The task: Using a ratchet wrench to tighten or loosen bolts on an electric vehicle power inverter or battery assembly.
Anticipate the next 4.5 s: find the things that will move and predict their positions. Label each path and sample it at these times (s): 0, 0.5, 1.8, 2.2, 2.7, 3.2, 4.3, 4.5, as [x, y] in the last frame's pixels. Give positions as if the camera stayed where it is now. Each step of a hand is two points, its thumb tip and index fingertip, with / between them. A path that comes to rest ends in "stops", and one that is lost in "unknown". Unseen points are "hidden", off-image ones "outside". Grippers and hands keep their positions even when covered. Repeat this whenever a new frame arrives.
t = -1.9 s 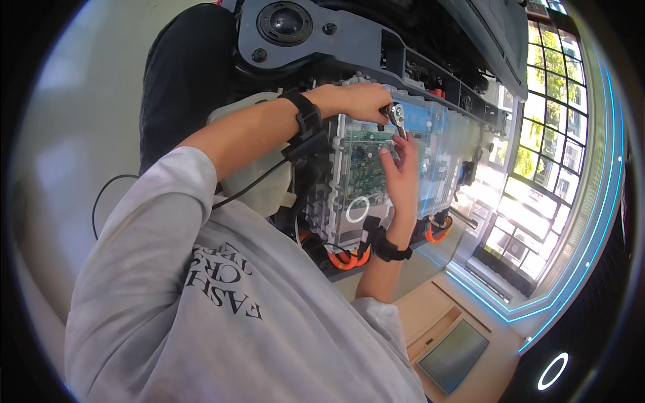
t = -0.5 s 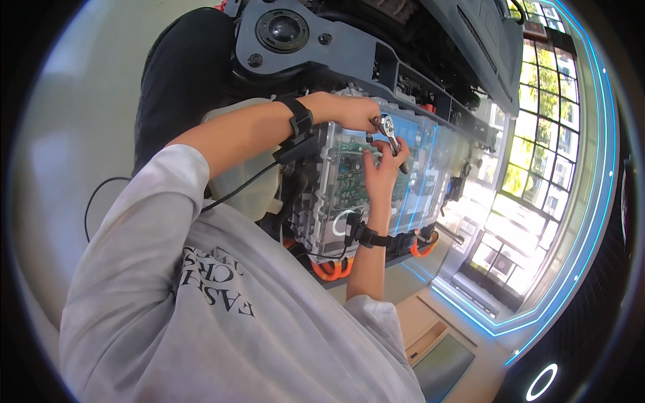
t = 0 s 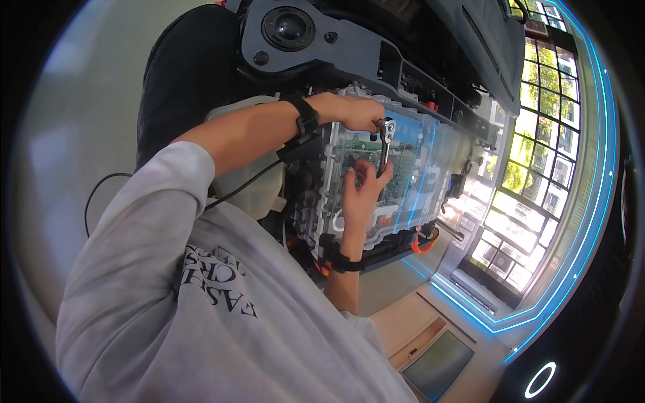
chrome ratchet wrench with black grip: [385, 147] [382, 153] [379, 155] [402, 136] [375, 157] [387, 149] [377, 161] [389, 151]
right hand: [356, 170]/[362, 164] [344, 170]/[354, 166] [345, 185]/[357, 177] [388, 147]/[390, 145] [326, 190]/[342, 181] [364, 177]/[368, 172] [333, 191]/[344, 186] [365, 179]/[367, 175]

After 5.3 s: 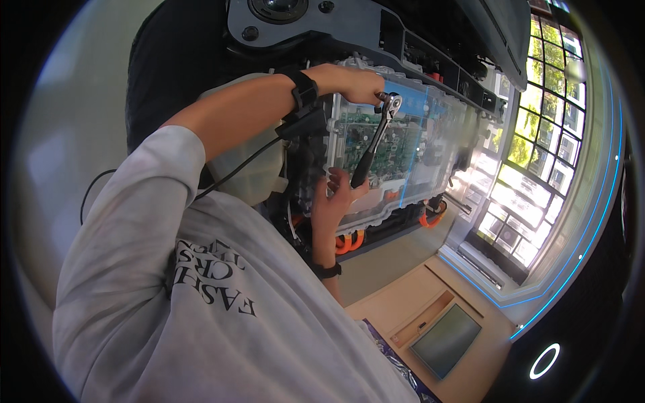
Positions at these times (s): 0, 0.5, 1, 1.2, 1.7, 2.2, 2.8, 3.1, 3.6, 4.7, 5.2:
chrome ratchet wrench with black grip: [377, 136] [398, 124] [392, 132] [374, 139] [401, 126] [393, 135] [382, 128] [405, 121] [385, 146] [404, 123] [372, 140]
left hand: [379, 104]/[365, 100] [382, 109]/[370, 102] [398, 125]/[380, 113] [398, 118]/[377, 108] [404, 117]/[379, 109] [404, 120]/[380, 110] [396, 106]/[376, 102] [403, 125]/[383, 111] [399, 122]/[378, 112] [402, 123]/[377, 111] [396, 112]/[371, 102]
right hand: [330, 179]/[338, 169] [380, 150]/[380, 147] [369, 161]/[371, 158] [332, 182]/[337, 174] [386, 148]/[387, 146] [364, 171]/[369, 165] [346, 169]/[358, 159] [390, 139]/[396, 131] [341, 184]/[347, 177] [387, 141]/[390, 139] [324, 188]/[335, 174]

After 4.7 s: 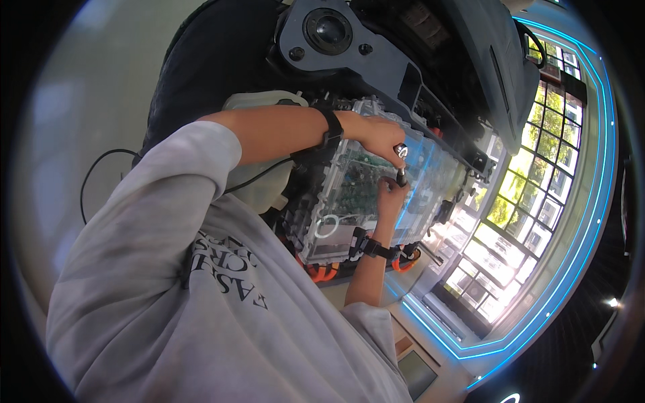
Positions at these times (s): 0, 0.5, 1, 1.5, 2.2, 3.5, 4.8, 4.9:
chrome ratchet wrench with black grip: [401, 166] [370, 177] [394, 171] [394, 170] [386, 173] [392, 170] [390, 171] [395, 166]
left hand: [401, 166]/[380, 150] [397, 155]/[377, 142] [407, 162]/[382, 149] [411, 159]/[385, 147] [408, 157]/[383, 146] [414, 149]/[389, 143] stops
right hand: [381, 181]/[383, 179] [316, 212]/[328, 201] [375, 197]/[385, 185] [363, 193]/[368, 187] [353, 198]/[359, 186] [361, 198]/[365, 191] [365, 194]/[363, 191] [372, 187]/[370, 185]

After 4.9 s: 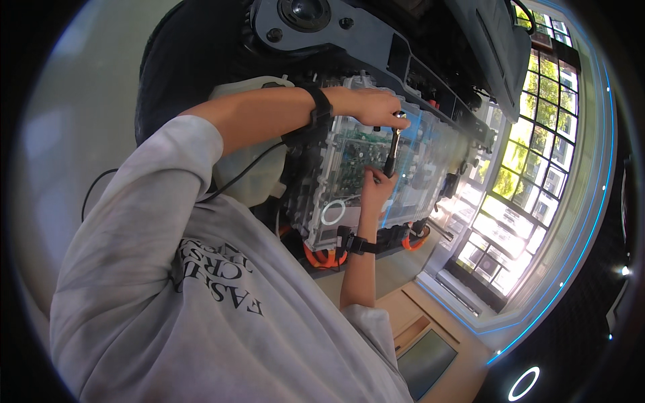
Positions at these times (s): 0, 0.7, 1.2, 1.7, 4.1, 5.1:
chrome ratchet wrench with black grip: [394, 146] [377, 159] [396, 145] [398, 150] [372, 159] [392, 150]
left hand: [410, 129]/[381, 122] [410, 127]/[381, 122] [412, 127]/[383, 123] [410, 131]/[383, 125] [408, 125]/[379, 127] [403, 136]/[371, 133]
right hand: [373, 170]/[370, 168] [331, 196]/[335, 188] [376, 173]/[376, 171] [371, 175]/[373, 172] [333, 197]/[341, 189] [376, 165]/[392, 163]

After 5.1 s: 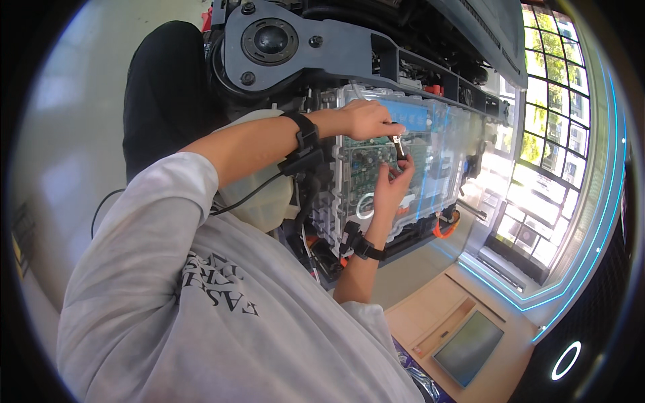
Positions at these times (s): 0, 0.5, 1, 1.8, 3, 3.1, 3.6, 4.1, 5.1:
chrome ratchet wrench with black grip: [398, 147] [375, 160] [407, 135] [376, 158] [393, 149] [390, 153] [390, 151] [404, 141] [409, 134]
left hand: [404, 132]/[374, 134] [403, 126]/[374, 130] [402, 78]/[398, 104] [401, 92]/[392, 106] [394, 142]/[399, 134] [387, 143]/[394, 137] [388, 136]/[392, 131] [391, 132]/[393, 130] [395, 130]/[392, 127]
right hand: [386, 164]/[403, 159] [340, 201]/[347, 193] [388, 154]/[395, 149] [335, 196]/[346, 186] [366, 173]/[375, 166] [361, 177]/[370, 169] [354, 176]/[366, 166] [382, 152]/[391, 145] [389, 146]/[394, 141]

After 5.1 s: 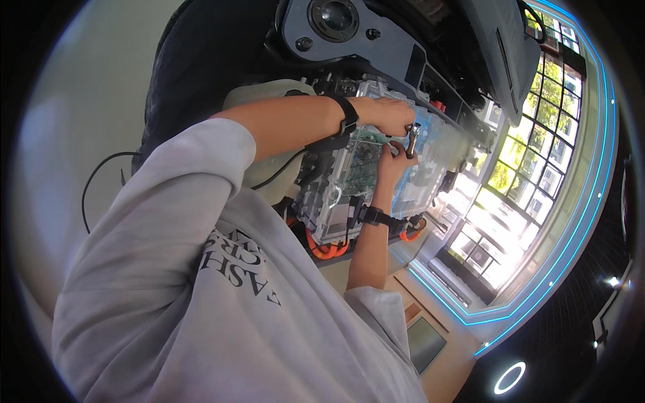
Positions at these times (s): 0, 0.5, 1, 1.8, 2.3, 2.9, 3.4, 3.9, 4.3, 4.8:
chrome ratchet wrench with black grip: [412, 141] [388, 155] [413, 141] [385, 159] [414, 142] [365, 164] [367, 171] [375, 167] [381, 160] [441, 132]
left hand: [403, 135]/[400, 131] [396, 132]/[393, 130] [399, 136]/[401, 135] [391, 135]/[392, 134] [400, 135]/[400, 134] [377, 144]/[381, 144] [382, 154]/[386, 154] [384, 147]/[390, 148] [388, 138]/[394, 138] [427, 104]/[428, 101]
right hand: [388, 147]/[393, 144] [337, 178]/[352, 169] [388, 144]/[395, 141] [333, 179]/[347, 170] [389, 151]/[390, 149] [319, 183]/[330, 175] [327, 185]/[335, 177] [342, 188]/[346, 183] [351, 184]/[354, 179] [384, 171]/[386, 167]

